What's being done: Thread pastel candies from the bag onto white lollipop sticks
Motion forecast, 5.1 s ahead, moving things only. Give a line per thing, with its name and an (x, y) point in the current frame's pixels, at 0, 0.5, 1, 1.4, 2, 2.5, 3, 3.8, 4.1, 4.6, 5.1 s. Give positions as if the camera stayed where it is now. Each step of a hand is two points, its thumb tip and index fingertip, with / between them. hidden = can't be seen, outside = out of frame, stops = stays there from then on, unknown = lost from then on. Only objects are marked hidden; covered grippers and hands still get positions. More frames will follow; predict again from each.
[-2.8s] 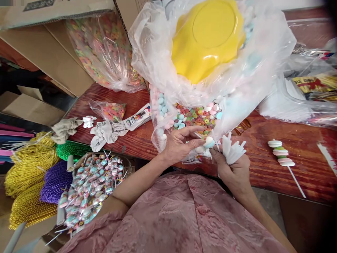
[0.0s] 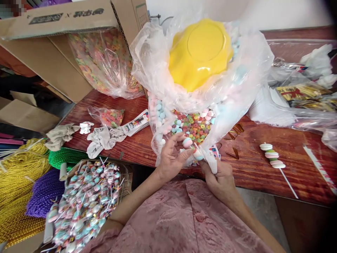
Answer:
bundle of white lollipop sticks: (211, 161) (214, 157) (240, 157) (233, 151) (235, 149) (218, 154) (218, 159) (228, 157) (228, 156) (215, 157) (217, 155)
white lollipop stick with candies: (197, 154) (203, 154) (216, 152) (213, 145) (215, 142) (204, 148) (202, 155) (208, 152) (210, 149) (202, 150) (204, 150)
pink and blue marshmallow: (187, 143) (200, 151) (212, 146) (210, 140) (211, 138) (200, 144) (197, 151) (204, 148) (206, 145) (199, 146) (202, 148)
green gummy ring: hidden hidden hidden hidden hidden (194, 137) (190, 142) (201, 145) (203, 142) (196, 143) (200, 144)
left hand: (191, 149)/(188, 134) (200, 160)/(207, 152) (194, 133)/(193, 134) (182, 128)/(187, 125) (186, 132)/(190, 126) (196, 138)/(193, 127) (193, 146)/(190, 133) (195, 140)/(190, 127) (193, 135)/(194, 139) (200, 143)/(196, 135) (205, 145)/(203, 142)
right hand: (202, 163)/(201, 172) (203, 160)/(201, 168) (218, 159)/(219, 167) (216, 155)/(216, 163) (216, 152)/(215, 153) (210, 158)/(210, 165) (209, 163)/(210, 172) (213, 161)/(216, 172) (215, 159)/(217, 169) (208, 159)/(210, 169) (206, 157)/(207, 166)

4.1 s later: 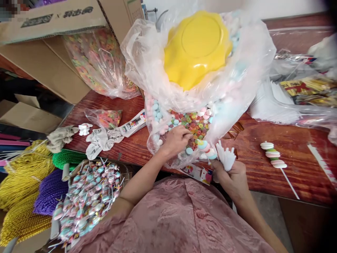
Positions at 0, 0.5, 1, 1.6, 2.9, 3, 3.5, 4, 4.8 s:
bundle of white lollipop sticks: (226, 157) (212, 158) (214, 156) (231, 159) (252, 162) (256, 163) (221, 164) (212, 163) (218, 164)
white lollipop stick with candies: (207, 150) (198, 150) (201, 151) (211, 148) (224, 148) (228, 149) (205, 154) (199, 153) (202, 149)
pink and blue marshmallow: (203, 145) (196, 147) (199, 149) (208, 145) (221, 143) (225, 144) (201, 151) (197, 150) (200, 148)
green gummy ring: (200, 143) (191, 144) (196, 146) (205, 140) (218, 139) (221, 139) (196, 147) (193, 147) (197, 144)
white marshmallow: hidden hidden hidden hidden hidden (207, 115) (187, 137) (186, 141) (192, 138)
left hand: (191, 135)/(192, 138) (196, 145)/(192, 136) (200, 146)/(199, 143) (202, 135)/(206, 135) (206, 120)/(209, 121) (209, 120)/(212, 120) (194, 143)/(188, 131) (192, 145)/(188, 141) (192, 146)/(192, 138)
right hand: (212, 160)/(215, 170) (205, 160)/(207, 170) (203, 158)/(204, 167) (214, 160)/(210, 161) (225, 159)/(224, 155) (227, 160)/(225, 157) (211, 167)/(211, 177) (209, 167)/(204, 170) (204, 163)/(206, 174)

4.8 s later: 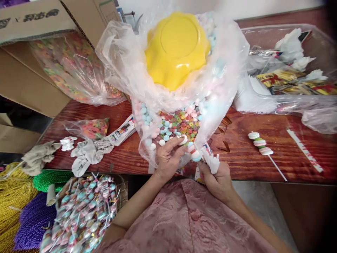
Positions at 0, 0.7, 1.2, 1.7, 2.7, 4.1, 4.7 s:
bundle of white lollipop sticks: (212, 162) (225, 165) hidden hidden (196, 172) (247, 167) (255, 155)
white lollipop stick with candies: (193, 151) (209, 154) hidden hidden (255, 148) stops
white lollipop stick with candies: hidden hidden hidden hidden hidden (229, 153) (236, 144)
pink and blue marshmallow: (192, 149) (205, 152) hidden hidden (249, 142) stops
green gummy ring: (189, 145) (201, 149) hidden hidden (247, 138) stops
white marshmallow: (183, 140) (197, 144) hidden hidden (243, 134) stops
left hand: (184, 147)/(184, 139) (201, 143)/(201, 136) (195, 178)/(197, 178) (202, 169)/(206, 168) (196, 160)/(196, 167) (169, 142)/(171, 142) (168, 143)/(170, 143)
right hand: (199, 162)/(202, 174) (214, 166)/(214, 174) unknown

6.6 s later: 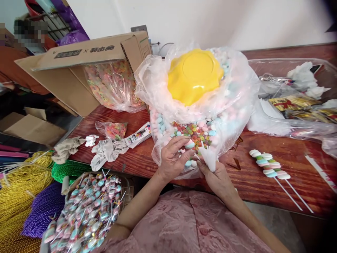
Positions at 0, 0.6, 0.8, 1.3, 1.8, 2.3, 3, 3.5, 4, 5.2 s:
bundle of white lollipop sticks: (209, 158) (225, 167) (226, 167) (239, 159) (221, 160) (212, 156) (209, 163) (209, 166) (231, 171) (223, 173)
white lollipop stick with candies: (197, 157) (196, 158) (198, 159) (216, 152) (205, 152) (201, 150) (199, 154) (201, 157) (208, 165) (203, 161)
pink and blue marshmallow: (190, 144) (189, 145) (193, 147) (217, 154) (208, 154) (203, 152) hidden hidden (211, 168) (206, 163)
green gummy ring: hidden hidden hidden hidden hidden (193, 142) (193, 147) (199, 155) (207, 165) (201, 161)
left hand: (193, 151)/(191, 142) (193, 150)/(191, 145) (199, 153)/(196, 148) (191, 134)/(191, 134) (189, 134)/(190, 135) (191, 143)/(194, 143) (195, 147)/(196, 149) (201, 156)/(198, 154) (212, 167)/(207, 168) (187, 148)/(185, 143)
right hand: (196, 161)/(190, 159) (200, 165)/(197, 160) (199, 165)/(196, 160) (215, 160)/(214, 166) (209, 162)/(208, 168) (204, 159)/(202, 165) (207, 166)/(202, 171) (207, 168)/(203, 173) (211, 174)/(209, 177) (212, 173)/(207, 175)

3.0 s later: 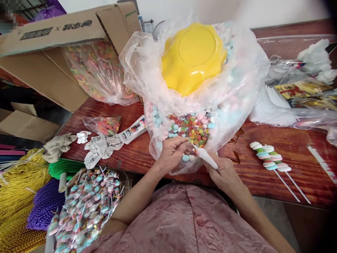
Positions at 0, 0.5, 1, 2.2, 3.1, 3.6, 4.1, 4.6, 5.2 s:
bundle of white lollipop sticks: (207, 158) (208, 161) (230, 166) (221, 169) (219, 164) (215, 165) (252, 156) (227, 161) (210, 157)
white lollipop stick with candies: (196, 148) (199, 153) (206, 161) (201, 156) (200, 158) (199, 155) (225, 147) (209, 150) (197, 148)
pink and blue marshmallow: hidden hidden (209, 163) (204, 158) (203, 160) (201, 157) (228, 150) (213, 152) (202, 151)
green gummy ring: (190, 143) (196, 152) (205, 161) (199, 156) (196, 156) (196, 154) (224, 147) (208, 150) (198, 149)
blue and white marshmallow: hidden hidden hidden (181, 141) (190, 147) (190, 146) (221, 141) (204, 145) (193, 145)
left hand: (192, 143)/(194, 144) (199, 152)/(196, 149) (210, 164)/(205, 164) (184, 143)/(181, 138) (191, 151)/(194, 148) (193, 151)/(196, 142) (195, 136)/(198, 134) (193, 136)/(195, 138) (191, 140)/(189, 136)
right hand: (205, 161)/(200, 166) (205, 163)/(201, 169) (209, 169)/(207, 172) (210, 168)/(205, 171) (206, 167)/(207, 176) (205, 167)/(201, 171) (224, 157)/(222, 158) (215, 162)/(213, 167) (206, 160)/(200, 160)

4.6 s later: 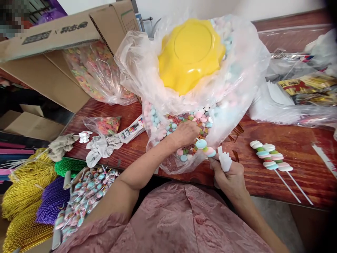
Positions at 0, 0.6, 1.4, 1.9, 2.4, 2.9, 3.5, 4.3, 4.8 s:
bundle of white lollipop sticks: (224, 160) (207, 156) (211, 159) (223, 163) (248, 164) (245, 166) (210, 167) (212, 171) (212, 172)
white lollipop stick with candies: (206, 149) (194, 148) (197, 152) (206, 154) (224, 152) (221, 154) (197, 157) (197, 161) (197, 162)
pink and blue marshmallow: (210, 152) (198, 150) (200, 154) (210, 157) (228, 156) (225, 157) (205, 161) (203, 164) (204, 166)
green gummy ring: (205, 149) (194, 148) hidden hidden (224, 152) (221, 154) hidden hidden hidden
blue and white marshmallow: (201, 144) (190, 145) (196, 150) (205, 153) (221, 148) (218, 150) (197, 157) (196, 160) (196, 161)
yellow gummy ring: hidden (181, 137) (191, 147) (202, 148) (218, 143) (214, 146) (192, 155) (191, 156) (190, 159)
pink marshmallow: hidden hidden hidden hidden hidden (200, 118) (185, 153) (181, 152) (183, 152)
left hand: (191, 135)/(193, 137) (187, 140)/(184, 136) (194, 147)/(197, 147) (207, 145)/(208, 151) (198, 116)/(194, 114) (202, 119)/(200, 120) (185, 158)/(187, 157) (186, 154)/(180, 149) (189, 159)/(185, 150)
right hand: (212, 162)/(210, 167) (202, 160)/(197, 160) (202, 160)/(201, 169) (211, 164)/(210, 171) (228, 161)/(226, 166) (225, 163)/(221, 166) (215, 173)/(211, 176) (209, 172)/(209, 180) (211, 174)/(211, 182)

